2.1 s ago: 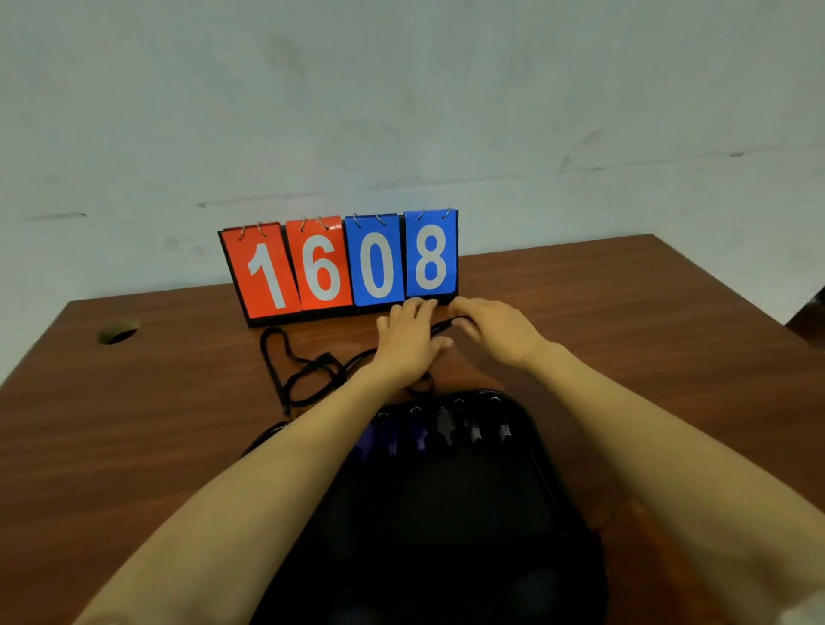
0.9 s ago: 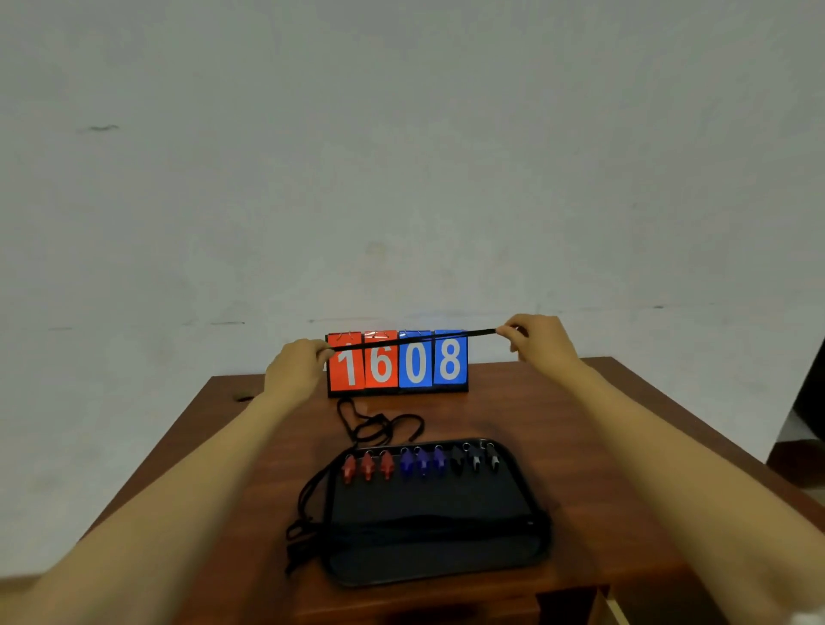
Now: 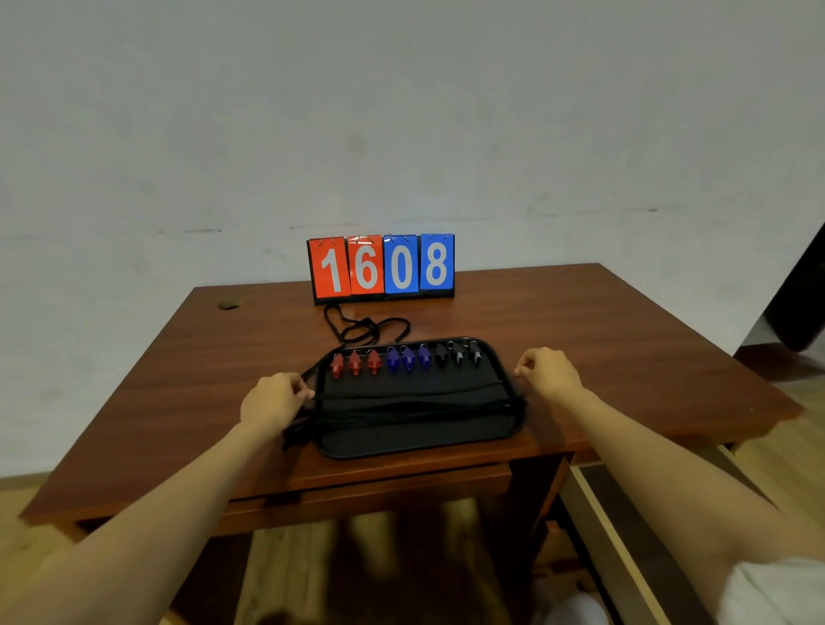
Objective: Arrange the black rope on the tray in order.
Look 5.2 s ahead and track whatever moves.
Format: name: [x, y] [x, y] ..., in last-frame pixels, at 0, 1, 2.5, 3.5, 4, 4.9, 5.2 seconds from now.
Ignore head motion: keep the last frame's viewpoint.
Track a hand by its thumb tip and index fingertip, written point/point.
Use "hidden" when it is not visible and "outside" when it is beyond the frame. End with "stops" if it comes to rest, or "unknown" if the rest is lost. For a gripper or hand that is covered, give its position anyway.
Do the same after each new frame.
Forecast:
black rope: [383, 323] [383, 323] [385, 319] [363, 185] [369, 231] [413, 391] [420, 404]
left hand: [308, 387]/[304, 397] [319, 407]/[324, 402] [379, 331]/[370, 326] [334, 202]/[338, 206] [295, 228]/[301, 239] [329, 392]/[322, 404] [316, 406]/[322, 409]
right hand: [525, 367]/[520, 377] [522, 387]/[527, 385] [400, 330]/[412, 332] [444, 145]/[440, 152] [485, 212]/[486, 220] [548, 372]/[541, 383] [545, 388]/[541, 399]

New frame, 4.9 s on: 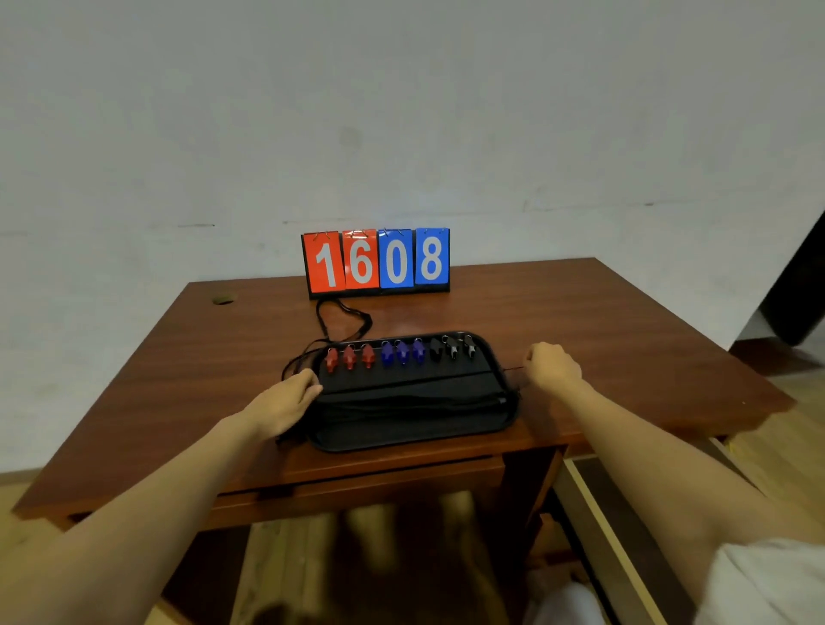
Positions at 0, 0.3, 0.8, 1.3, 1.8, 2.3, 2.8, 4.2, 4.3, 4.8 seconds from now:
black rope: [406, 385] [413, 398] [414, 402] [413, 403] hidden hidden hidden hidden hidden hidden
black rope: [353, 312] [353, 312] [353, 312] [353, 312] [353, 312] [339, 301] [344, 298] [347, 279] [350, 264] [367, 216]
left hand: [322, 386]/[315, 398] [310, 400]/[315, 403] [318, 403]/[316, 392] [345, 423]/[347, 399] [324, 340]/[329, 336] [323, 331]/[329, 333] [317, 328]/[315, 321] [336, 282]/[325, 264] [359, 274]/[349, 254] [310, 252]/[311, 264]
right hand: [541, 365]/[534, 376] [538, 382]/[534, 393] [525, 381]/[528, 377] [489, 397]/[484, 383] [385, 339]/[380, 335] [363, 328]/[361, 329] [374, 285]/[374, 287] [343, 252]/[341, 260] [346, 233]/[342, 242] [433, 158]/[424, 166]

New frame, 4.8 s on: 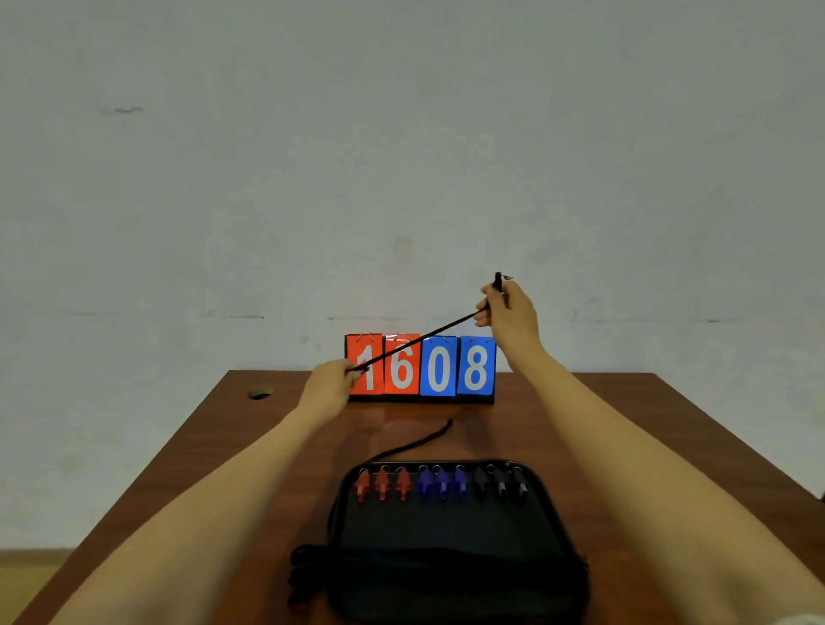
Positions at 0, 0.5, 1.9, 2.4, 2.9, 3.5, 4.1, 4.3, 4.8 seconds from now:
black rope: [419, 339] [437, 384] [450, 562] [454, 564] [454, 565] hidden hidden hidden hidden
black rope: [380, 456] [380, 456] [380, 456] [380, 456] [380, 456] [380, 456] [395, 449] [393, 435] [367, 371]
left hand: [356, 371]/[355, 383] [338, 404]/[337, 411] [312, 539]/[318, 547] [341, 564]/[343, 534] [355, 583]/[362, 552] [391, 494]/[386, 480] [385, 453]/[376, 453] [377, 440]/[372, 436] [361, 351]/[370, 352]
right hand: [493, 288]/[482, 294] [532, 350]/[528, 357] [582, 553]/[594, 570] [574, 563]/[583, 560] [560, 582]/[549, 569] [476, 497]/[474, 482] [433, 438]/[430, 441] [423, 432]/[424, 425] [369, 389]/[366, 398]

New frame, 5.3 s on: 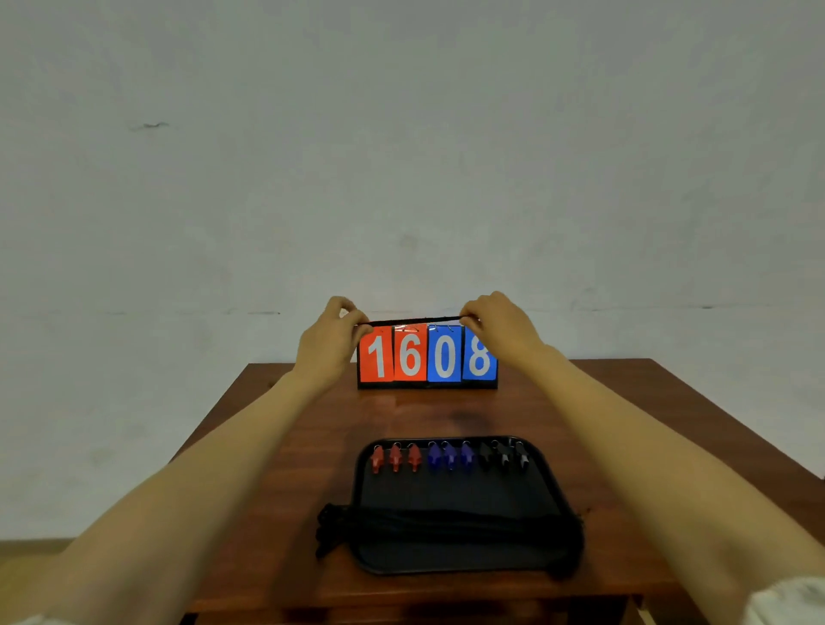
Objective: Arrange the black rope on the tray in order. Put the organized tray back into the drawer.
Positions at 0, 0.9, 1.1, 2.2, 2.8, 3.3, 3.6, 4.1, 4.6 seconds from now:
black rope: [412, 321] [444, 404] [445, 430] [461, 520] [460, 519] hidden hidden hidden hidden
black tray with whistles: [462, 504] [462, 504] [462, 504] [462, 504] [462, 504] [462, 504] [455, 498] [451, 491] [453, 485]
left hand: [368, 322]/[360, 322] [359, 410]/[360, 415] [351, 435]/[355, 435] [354, 512]/[357, 506] [388, 533]/[387, 486] [384, 536]/[385, 505] [448, 568]/[439, 565] [418, 546]/[409, 540] [415, 506]/[384, 500]
right hand: [466, 312]/[466, 315] [553, 387]/[549, 393] [564, 418]/[560, 424] [593, 512]/[596, 517] [542, 531]/[528, 493] [545, 525]/[525, 495] [555, 494]/[547, 480] [559, 503]/[557, 504] [529, 527]/[543, 526]

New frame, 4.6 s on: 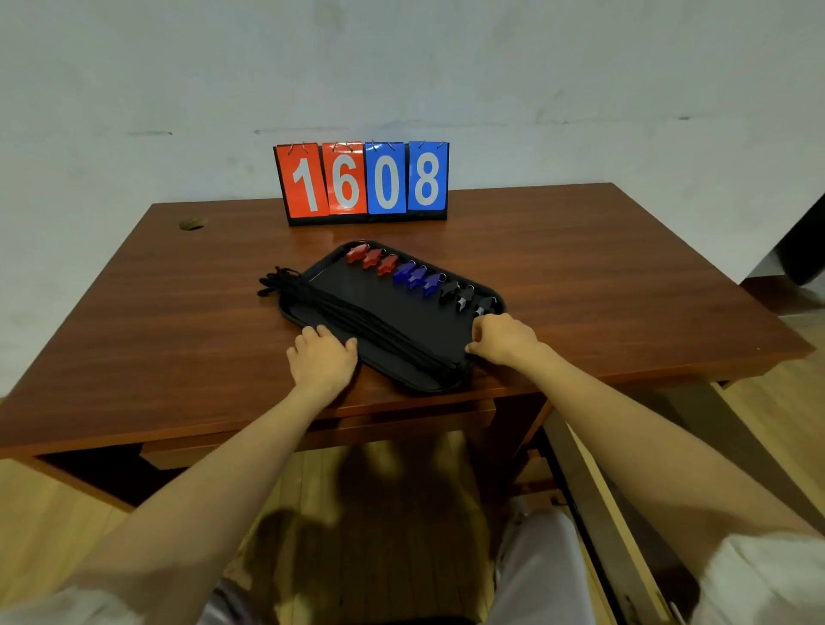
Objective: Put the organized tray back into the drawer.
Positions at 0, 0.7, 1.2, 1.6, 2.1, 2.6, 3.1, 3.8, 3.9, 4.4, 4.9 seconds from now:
black tray with whistles: [391, 314] [405, 328] [412, 336] [494, 375] [678, 479] [796, 617] [762, 590] [725, 530] [714, 516] [678, 484] [655, 491]
left hand: [350, 336]/[319, 333] [324, 321]/[320, 295] [331, 326]/[333, 308] [411, 353]/[409, 331] [587, 444]/[566, 388] [704, 580]/[663, 489] [689, 574]/[655, 499] [668, 517]/[637, 464] [664, 506]/[629, 452] [635, 476]/[605, 418] [629, 501]/[597, 465]
right hand: [465, 345]/[478, 344] [487, 304]/[489, 308] [484, 308]/[482, 309] [574, 348]/[571, 344] [813, 468]/[791, 454] outside outside outside/[814, 502] outside/[806, 491] [776, 461]/[757, 453] [742, 468]/[729, 469]

